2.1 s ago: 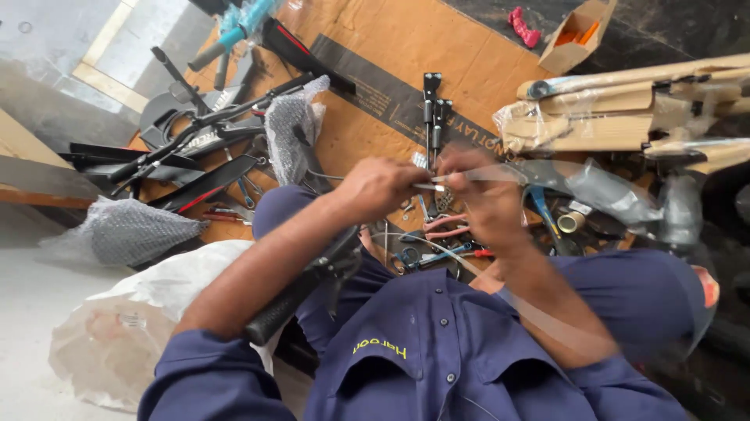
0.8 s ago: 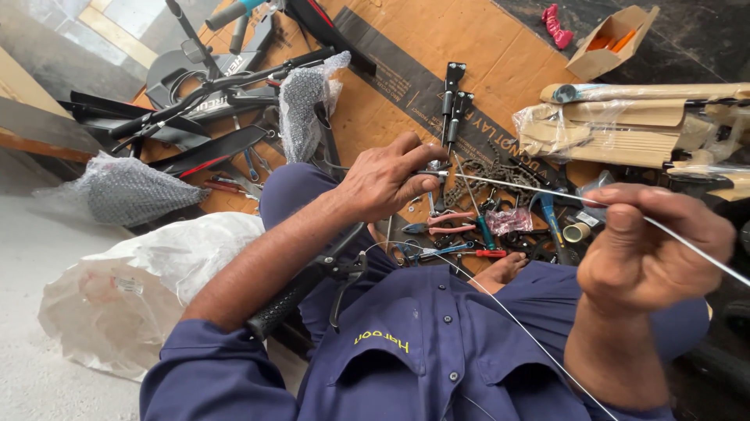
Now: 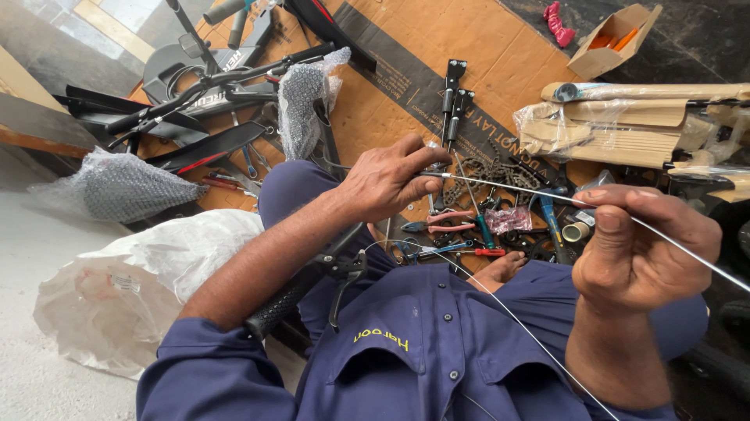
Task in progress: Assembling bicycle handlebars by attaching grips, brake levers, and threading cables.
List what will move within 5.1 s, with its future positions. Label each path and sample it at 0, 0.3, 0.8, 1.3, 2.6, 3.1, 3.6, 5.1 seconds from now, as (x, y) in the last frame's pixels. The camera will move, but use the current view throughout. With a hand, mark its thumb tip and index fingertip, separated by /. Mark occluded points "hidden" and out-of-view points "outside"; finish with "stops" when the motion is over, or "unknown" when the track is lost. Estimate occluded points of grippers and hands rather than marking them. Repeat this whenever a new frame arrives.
brake cable with black housing: (451, 177) (452, 184) (515, 152) (557, 120) (613, 110) (576, 109) (565, 111) (399, 188)
left hand: (440, 187)/(447, 159) (446, 194)/(452, 163) (515, 170)/(504, 120) (528, 103)/(544, 81) (521, 197)/(520, 225) (527, 186)/(531, 205) (483, 215)/(474, 228) (403, 157)/(390, 147)
right hand: (608, 205)/(649, 192) (527, 216)/(550, 182) (550, 199)/(589, 157) (597, 192)/(581, 176) (648, 74)/(614, 78) (618, 80)/(602, 80) unknown

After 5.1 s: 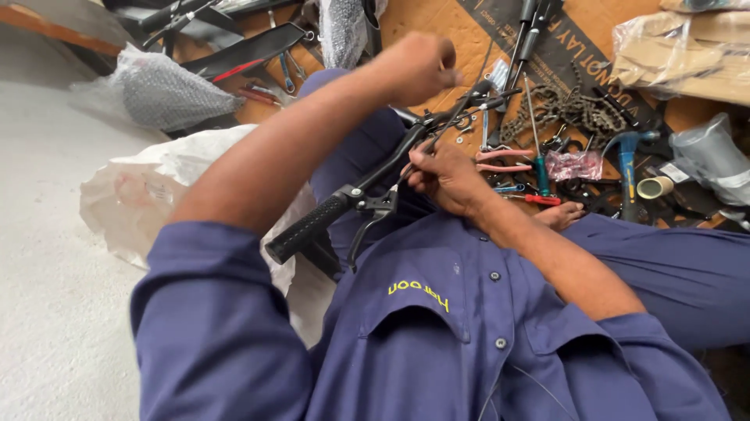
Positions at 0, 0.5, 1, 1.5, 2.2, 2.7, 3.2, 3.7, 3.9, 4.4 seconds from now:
brake cable with black housing: (451, 117) (445, 133) (445, 40) (530, 115) (492, 104) (468, 119) (474, 87) (495, 105) (483, 116) (478, 131)
left hand: (462, 78)/(448, 64) (489, 105)/(476, 102) (426, 65)/(430, 78) (521, 103)/(517, 141) (471, 86)/(462, 110) (468, 85)/(482, 101) (443, 61)/(451, 113) (465, 106)/(461, 127) (468, 116)/(468, 135) (479, 96)/(464, 105)
right hand: (417, 151)/(417, 156) (430, 153)/(430, 142) outside (561, 126)/(558, 113) (694, 149)/(679, 127) (475, 124)/(470, 109) (454, 118)/(470, 76) (437, 127)/(492, 61) (425, 142)/(460, 74) (465, 139)/(463, 111)

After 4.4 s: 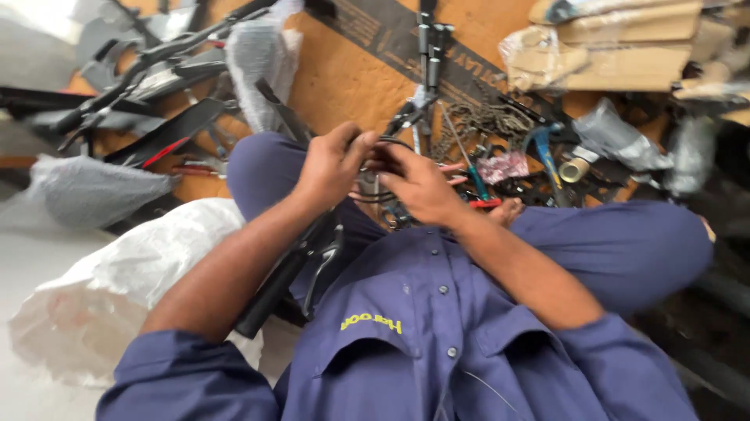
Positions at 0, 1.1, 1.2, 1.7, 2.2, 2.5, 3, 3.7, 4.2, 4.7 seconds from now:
black handlebar with grip and brake lever: (328, 222) (328, 222) (328, 222) (328, 222) (328, 222) (328, 222) (328, 222) (335, 196) (356, 159) (361, 151)
brake cable with black housing: (384, 164) (384, 141) (383, 142) (378, 139) (417, 116) (389, 163) (344, 181) (366, 170) (356, 159) (351, 161)
left hand: (374, 135)/(366, 144) (356, 117)/(355, 140) (352, 116)/(352, 139) (345, 118)/(351, 142) (388, 172)/(382, 160) (345, 197)/(344, 193) (310, 178)/(306, 172) (351, 178)/(342, 171) (339, 165)/(337, 161) (341, 172)/(333, 155)
right hand: (376, 174)/(368, 149) (440, 120)/(445, 107) (442, 129)/(452, 111) (427, 130)/(420, 131) (418, 140)/(406, 142) (427, 138)/(435, 121) (375, 171)/(367, 158) (388, 166)/(386, 166) (366, 167)/(357, 156) (362, 170)/(369, 153)

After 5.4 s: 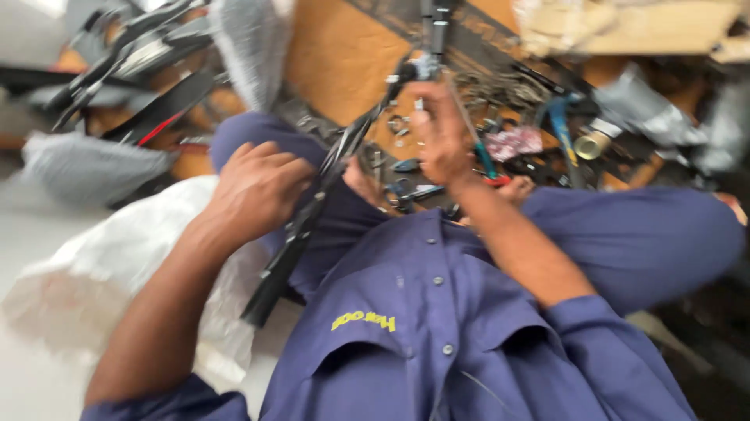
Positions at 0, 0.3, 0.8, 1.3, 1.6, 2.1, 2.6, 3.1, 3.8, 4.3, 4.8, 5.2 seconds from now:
black handlebar with grip and brake lever: (333, 170) (322, 174) (334, 187) (303, 105) (138, 118) outside stops
brake cable with black housing: (346, 146) (318, 132) (312, 151) (207, 90) hidden hidden hidden hidden hidden hidden hidden hidden
bubble-wrapped saddle with seat post: (252, 47) (252, 47) (252, 47) (252, 47) (252, 47) (252, 47) (252, 47) (257, 54) (225, 45) (229, 19) stops
left hand: (302, 183)/(303, 175) (285, 194)/(286, 144) (296, 216)/(299, 179) (231, 173)/(280, 167) (51, 135)/(139, 101) (55, 84)/(84, 78) (219, 52)/(210, 43) (272, 110)/(226, 88) (235, 107)/(196, 85) outside (466, 8)/(445, 3) (470, 7)/outside
right hand: (408, 130)/(405, 102) (349, 167)/(344, 128) (339, 163)/(327, 150) (263, 6)/outside (308, 41)/outside (467, 198)/(462, 174) (431, 198)/(423, 176) (418, 201)/(416, 181) (443, 184)/(448, 166) (492, 148)/(501, 126) (493, 151)/(486, 135) (464, 139)/(468, 122)

